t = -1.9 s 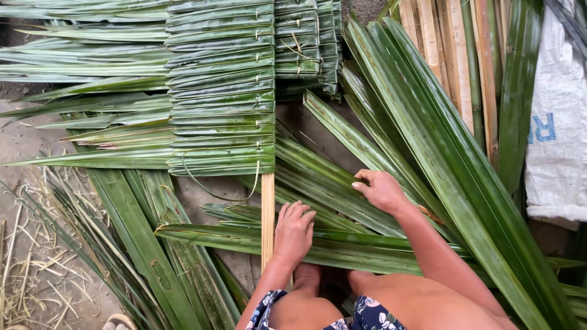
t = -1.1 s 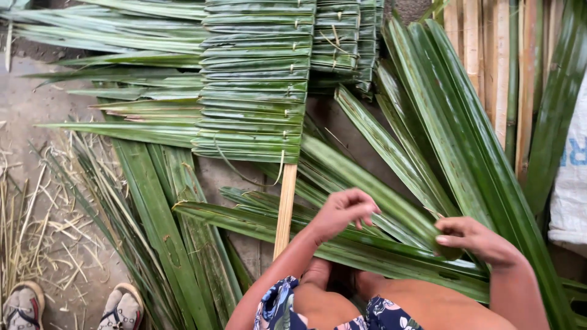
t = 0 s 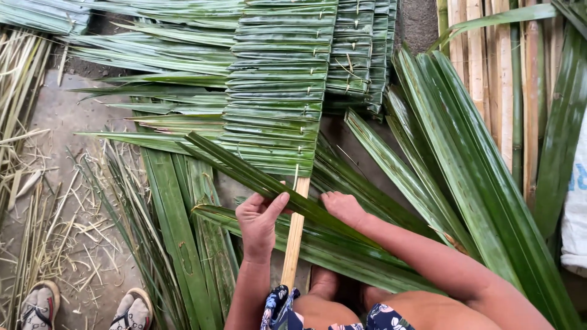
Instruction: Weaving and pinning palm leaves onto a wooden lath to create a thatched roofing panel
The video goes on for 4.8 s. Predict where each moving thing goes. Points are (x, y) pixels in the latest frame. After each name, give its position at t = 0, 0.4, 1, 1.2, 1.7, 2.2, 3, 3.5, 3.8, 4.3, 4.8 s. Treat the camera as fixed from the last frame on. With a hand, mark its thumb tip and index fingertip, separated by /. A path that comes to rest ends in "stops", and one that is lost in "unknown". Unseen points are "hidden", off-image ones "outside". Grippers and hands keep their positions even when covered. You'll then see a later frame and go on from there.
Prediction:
long green palm leaf: (298, 204) (297, 215) (389, 185) (381, 176) (369, 176) (359, 181) (359, 182) (371, 197) (341, 189) (358, 219) (340, 199)
long green palm leaf: (367, 206) (385, 194) outside (420, 129) (384, 155) (372, 165) (368, 168) (374, 181) (343, 176) (358, 205) (338, 189)
left hand: (287, 195)/(282, 187) (282, 211)/(279, 196) (377, 164)/(377, 142) (369, 160)/(375, 146) (355, 155)/(362, 143) (348, 161)/(356, 157) (359, 168)/(359, 158) (341, 153)/(335, 155) (329, 169)/(315, 159) (265, 213)/(265, 218) (288, 182)/(283, 191)
right hand: (327, 199)/(326, 197) (389, 191)/(380, 193) outside (424, 193)/(412, 173) (409, 205)/(405, 204) (401, 218)/(400, 213) (397, 220)/(401, 220) (405, 213)/(400, 205) (399, 238)/(392, 226) (356, 214)/(353, 204) (331, 196)/(334, 193)

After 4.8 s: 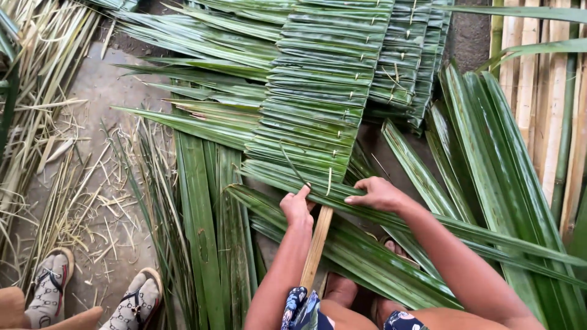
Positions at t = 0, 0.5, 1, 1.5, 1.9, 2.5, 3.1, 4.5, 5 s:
long green palm leaf: (358, 207) (353, 200) (348, 203) (347, 204) (350, 204) (344, 199) (339, 199) (262, 169) (269, 170)
long green palm leaf: (358, 197) (353, 192) (348, 195) (348, 196) (350, 196) (345, 192) (340, 191) (257, 182) (256, 185)
left hand: (308, 182)/(301, 191) (307, 176)/(299, 184) (325, 184)/(321, 187) (328, 183)/(321, 184) (327, 182)/(321, 185) (329, 183)/(323, 185) (323, 182)/(318, 189) (224, 192)/(228, 194) (324, 177)/(311, 175)
right hand: (350, 203)/(353, 200) (341, 194)/(343, 188) (341, 199)/(342, 193) (343, 200)/(344, 195) (342, 199)/(344, 195) (345, 209)/(347, 193) (332, 190)/(341, 187) (324, 191)/(327, 187) (324, 189)/(327, 185)

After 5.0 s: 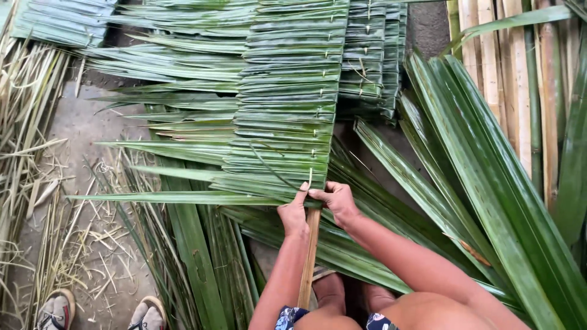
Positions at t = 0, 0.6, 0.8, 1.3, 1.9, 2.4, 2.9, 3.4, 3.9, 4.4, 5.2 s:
long green palm leaf: (240, 198) (252, 197) (252, 197) (255, 197) (254, 197) (254, 196) (254, 202) (254, 196) (256, 193) (255, 190) (248, 187)
left hand: (307, 183)/(295, 181) (307, 186)/(303, 191) (308, 185)/(304, 191) (310, 184)/(304, 194) (307, 186)/(305, 197) (307, 185)/(307, 197) (313, 184)/(303, 187) (313, 182)/(305, 195) (318, 182)/(310, 189) (317, 178)/(308, 183) (305, 172)/(294, 172)
right hand: (310, 194)/(313, 189) (318, 185)/(335, 177) (327, 179)/(327, 172) (334, 184)/(333, 179) (327, 213)/(325, 223) (326, 209)/(325, 221) (328, 206)/(327, 218) (329, 202)/(327, 216) (331, 198)/(328, 213) (331, 198)/(333, 212) (313, 177)/(315, 173)

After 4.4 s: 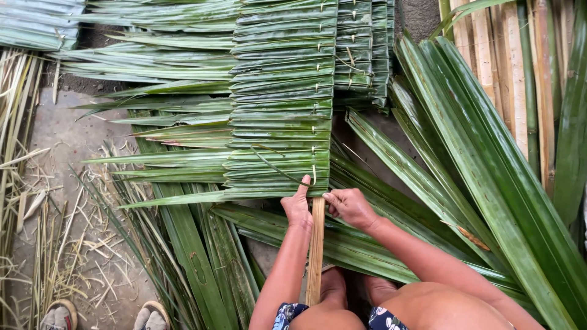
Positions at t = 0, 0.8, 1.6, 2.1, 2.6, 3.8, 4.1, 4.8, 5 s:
thatched palm panel on wooden lath: (283, 101) (273, 102) (273, 102) (275, 101) (272, 99) stops
long green palm leaf: (249, 181) (244, 180) (243, 177) (243, 174) stops
long green palm leaf: (248, 193) (240, 191) (242, 188) (239, 187) (235, 188) (234, 186) (236, 186) (231, 188) (230, 188)
thin stitching strip: (279, 171) (279, 171) (279, 171) (279, 171) (279, 171) (278, 186) (281, 213) (271, 208) (267, 204)
left hand: (310, 176)/(301, 181) (297, 170)/(286, 171) (298, 170)/(293, 178) (300, 172)/(294, 176) (298, 171)/(291, 175) (294, 169)/(290, 176) (295, 169)/(292, 173) (296, 168)/(293, 175) (300, 171)/(293, 175)
right hand: (326, 194)/(329, 209) (305, 175)/(307, 170) (299, 169)/(300, 171) (305, 175)/(308, 172) (280, 149)/(274, 138) (304, 168)/(306, 165) stops

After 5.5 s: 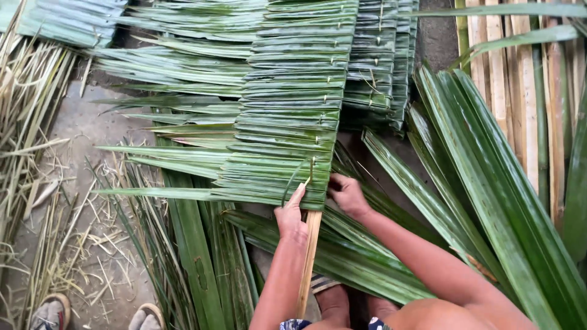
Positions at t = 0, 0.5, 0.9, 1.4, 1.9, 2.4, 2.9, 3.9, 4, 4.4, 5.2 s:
long green palm leaf: (240, 195) (236, 191) (239, 193) (242, 194) (243, 193) (248, 195) (246, 193) (252, 189) (251, 188) stops
thin stitching strip: (293, 179) (288, 186) (295, 192) (297, 194) (301, 194) (307, 192) (311, 208) (304, 171) (313, 154) (310, 163) (298, 183)
left hand: (308, 183)/(296, 186) (305, 179)/(293, 181) (306, 180)/(293, 187) (308, 182)/(297, 184) (310, 184)/(301, 182) (309, 185)/(307, 193) (305, 186)/(308, 190) (312, 179)/(304, 185) (308, 174)/(303, 182) (299, 174)/(300, 179) (303, 175)/(300, 183)
right hand: (320, 191)/(317, 181) (318, 200)/(323, 203) (310, 178)/(307, 188) (314, 182)/(316, 190) (317, 188)/(321, 191) (311, 204)/(308, 204) (291, 249)/(286, 245) (301, 141)/(297, 111) (306, 117)/(312, 91) (310, 142)/(294, 132) (288, 162)/(289, 163)

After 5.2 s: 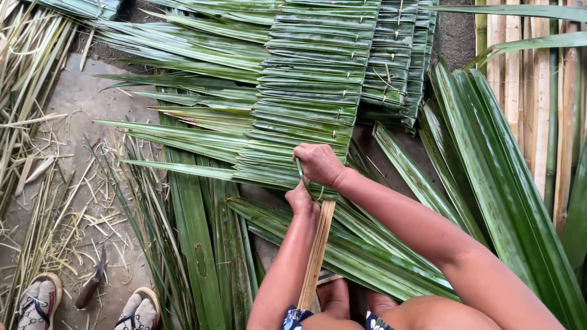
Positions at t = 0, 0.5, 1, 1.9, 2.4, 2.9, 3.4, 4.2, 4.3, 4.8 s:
thatched palm panel on wooden lath: (308, 101) (306, 98) (312, 99) (312, 89) (297, 66) (327, 65) (317, 88) (310, 112) stops
long green palm leaf: (263, 168) (262, 165) (268, 173) (268, 177) (253, 181) (277, 158) (272, 168) (271, 161) stops
long green palm leaf: (257, 179) (258, 177) (263, 184) (261, 194) (243, 199) (268, 174) (264, 184) (267, 173) stops
thin stitching strip: (304, 180) (301, 174) (301, 180) (316, 209) stops
left hand: (310, 172)/(307, 179) (308, 170)/(303, 176) (311, 181)/(323, 183) (292, 203)/(327, 233) (322, 258)/(313, 240) (333, 217)/(331, 218) (329, 226)/(329, 220) (273, 265)/(275, 254) (254, 266)/(253, 257) (279, 268)/(261, 267)
right hand: (297, 158)/(298, 160) (297, 160)/(299, 158) (305, 195)/(311, 212) (351, 174)/(333, 171) (332, 133)/(332, 113) (375, 150)/(373, 137) (376, 265)/(394, 235) (374, 258)/(372, 248) (370, 266)/(366, 256) (377, 248)/(374, 242)

